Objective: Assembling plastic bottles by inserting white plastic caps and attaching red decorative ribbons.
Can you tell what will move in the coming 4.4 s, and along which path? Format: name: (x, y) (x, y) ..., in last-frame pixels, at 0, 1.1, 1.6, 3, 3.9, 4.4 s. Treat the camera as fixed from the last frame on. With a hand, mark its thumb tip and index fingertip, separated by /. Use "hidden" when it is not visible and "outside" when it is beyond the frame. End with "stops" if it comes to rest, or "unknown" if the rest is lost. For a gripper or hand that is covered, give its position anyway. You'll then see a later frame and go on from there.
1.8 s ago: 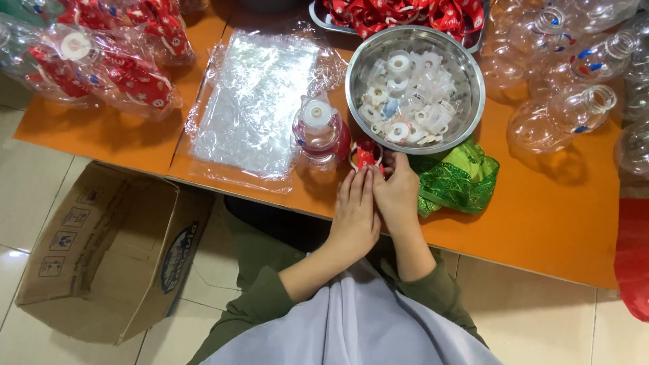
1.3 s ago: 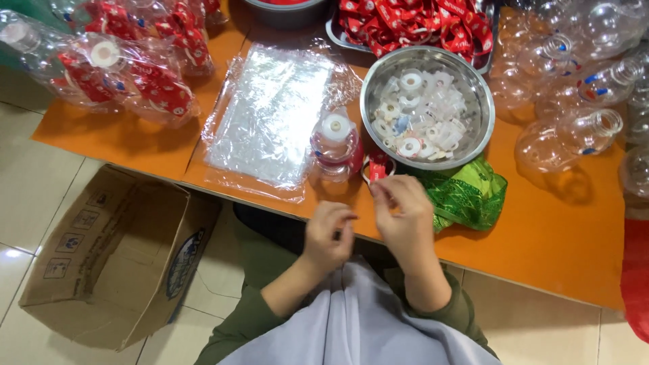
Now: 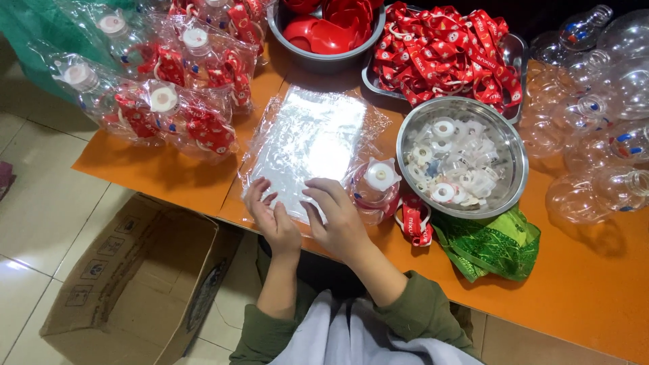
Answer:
clear plastic bag: (309, 154) (422, 205) (415, 164) (448, 271) (437, 263) (441, 271)
left hand: (279, 203)/(267, 181) (360, 230)/(368, 217) (369, 202)/(381, 198) (473, 244)/(468, 201) (424, 221)/(438, 211) (439, 234)/(453, 221)
right hand: (302, 202)/(299, 192) (492, 243)/(475, 236) (461, 224)/(465, 214) (456, 222)/(460, 214) (436, 229)/(451, 207) (455, 218)/(455, 221)

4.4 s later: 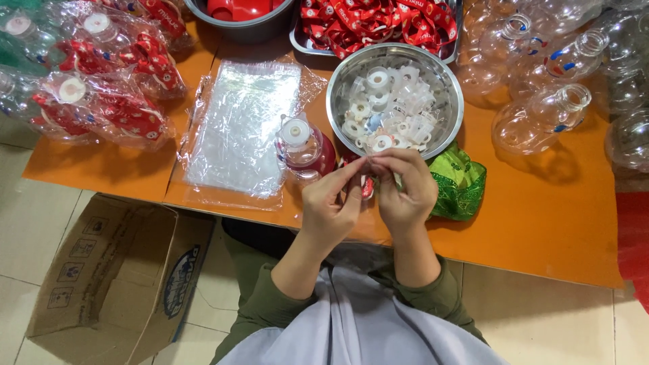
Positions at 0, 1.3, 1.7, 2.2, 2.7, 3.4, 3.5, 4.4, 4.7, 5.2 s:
clear plastic bag: (363, 213) (356, 214) (355, 217) (352, 214) (367, 191) (362, 201) (364, 201) (276, 216) (330, 179) (336, 218)
left hand: (359, 176)/(366, 160) (355, 173)/(337, 142) (349, 185)/(334, 155) (336, 185)/(319, 156) (377, 208)/(345, 179) (349, 188)/(303, 149) (349, 188)/(304, 148) (265, 208)/(260, 210) (346, 237)/(348, 222) (301, 181)/(294, 179)
right hand: (372, 157)/(372, 161) (368, 167)/(376, 159) (398, 159)/(398, 162) (395, 166)/(398, 167) (406, 150)/(410, 148) (395, 157)/(398, 158) (402, 156)/(404, 156) (299, 274)/(299, 193) (330, 208)/(324, 181) (367, 190)/(351, 174)

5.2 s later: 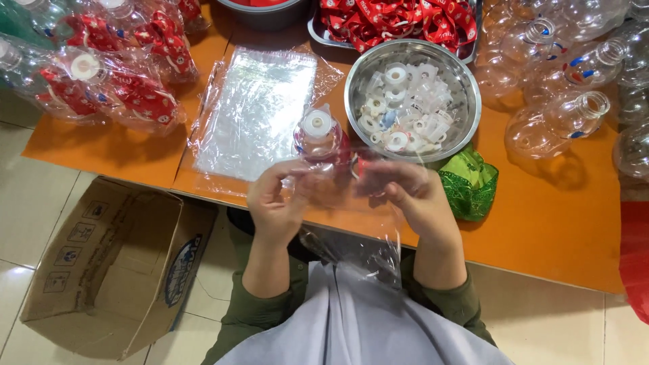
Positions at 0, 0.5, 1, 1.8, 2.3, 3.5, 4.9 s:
clear plastic bag: (350, 215) (267, 191) (276, 135) (275, 170) (278, 174) (330, 138) (327, 154)
clear snowman bottle with white cap and red collar: (321, 144) (321, 145) (357, 136) (399, 165) (391, 165) (373, 191) (394, 163)
left hand: (316, 176)/(308, 174) (234, 127)/(242, 131) (269, 79)/(283, 84) (344, 210)/(313, 158) (308, 192)/(311, 161) (340, 154)/(351, 145) (320, 157)/(335, 160)
right hand: (384, 188)/(367, 171) (316, 166)/(321, 99) (344, 152)/(368, 107) (408, 183)/(437, 142) (398, 183)/(428, 145) (422, 182)/(394, 155) (429, 178)/(439, 136)

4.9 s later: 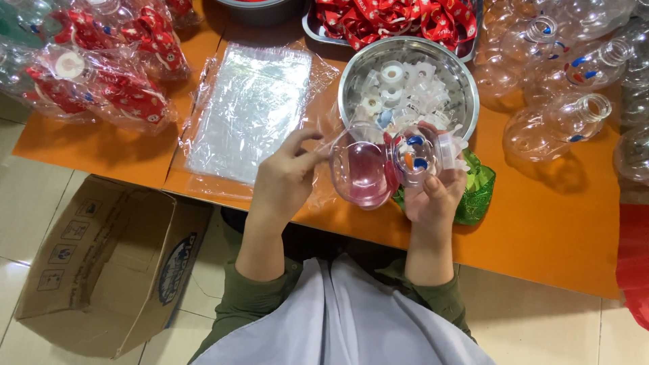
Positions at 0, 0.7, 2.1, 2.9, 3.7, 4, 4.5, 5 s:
clear plastic bag: (322, 152) (323, 136) (320, 136) (316, 115) (310, 105) (305, 100) (285, 74) (316, 89)
clear snowman bottle with white cap and red collar: (390, 162) (382, 165) (373, 162) (376, 170) (386, 164) (373, 161) (356, 157) (313, 178)
left hand: (315, 155)/(330, 158) (333, 154)/(337, 125) (300, 163)/(326, 136) (304, 145)/(333, 113) (351, 183)/(350, 122) (363, 181)/(338, 121) (365, 164)/(343, 121) (332, 179)/(316, 137)
right hand: (427, 178)/(438, 133) (441, 169)/(426, 138) (364, 198)/(416, 166) (370, 211)/(422, 172) (370, 197)/(429, 161) (349, 191)/(407, 161) (333, 187)/(384, 154) (364, 143)/(364, 124)

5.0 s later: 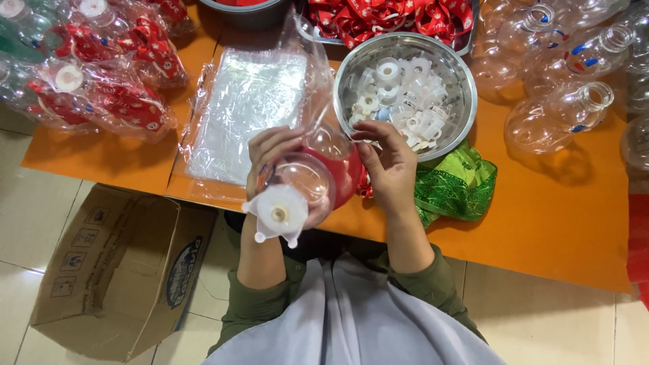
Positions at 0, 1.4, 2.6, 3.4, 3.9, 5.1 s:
clear plastic bag: (309, 91) (290, 84) (290, 75) (278, 79) (296, 83) (307, 122)
clear snowman bottle with white cap and red collar: (309, 180) (301, 174) (303, 166) (293, 164) (288, 155) (291, 157)
left hand: (328, 180)/(310, 139) (314, 171)/(298, 139) (290, 160)/(284, 136) (283, 155)/(272, 133) (290, 161)/(260, 129) (328, 179)/(264, 127)
right hand: (360, 143)/(360, 124) (335, 134)/(339, 128) (346, 135)/(335, 135) (320, 146)/(324, 138) (330, 151)/(339, 139) (292, 204)/(323, 144)

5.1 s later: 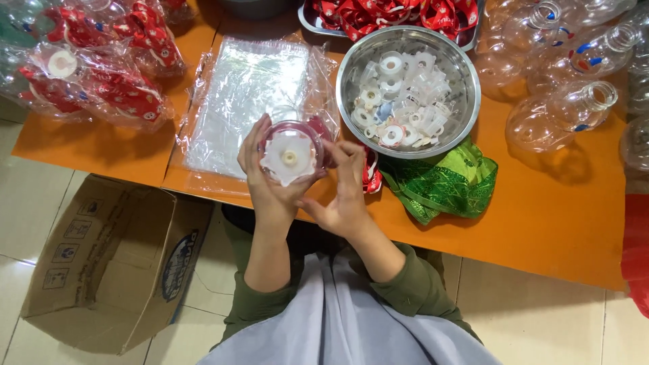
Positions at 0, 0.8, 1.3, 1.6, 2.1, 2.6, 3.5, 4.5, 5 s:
clear plastic bag: (309, 117) (313, 119) (323, 130) (337, 139) (339, 150) (337, 171) (311, 154) (318, 172) (317, 177)
clear snowman bottle with white cap and red collar: (292, 152) (338, 144) (347, 138) (368, 138) (377, 145) (347, 157) (313, 140) (322, 164) (322, 170)
left hand: (329, 175)/(265, 120) (292, 191)/(292, 123) (324, 197)/(322, 174) (272, 150)/(245, 133) (344, 181)/(276, 101) (351, 204)/(340, 116) (342, 158)/(296, 107) (304, 152)/(314, 143) (323, 172)/(317, 165)
right hand: (293, 200)/(325, 139) (316, 166)/(360, 115) (328, 162)/(379, 114) (363, 160)/(407, 103) (366, 163)/(403, 104) (338, 200)/(349, 122) (332, 160)/(338, 159) (340, 185)/(347, 186) (348, 187)/(355, 192)

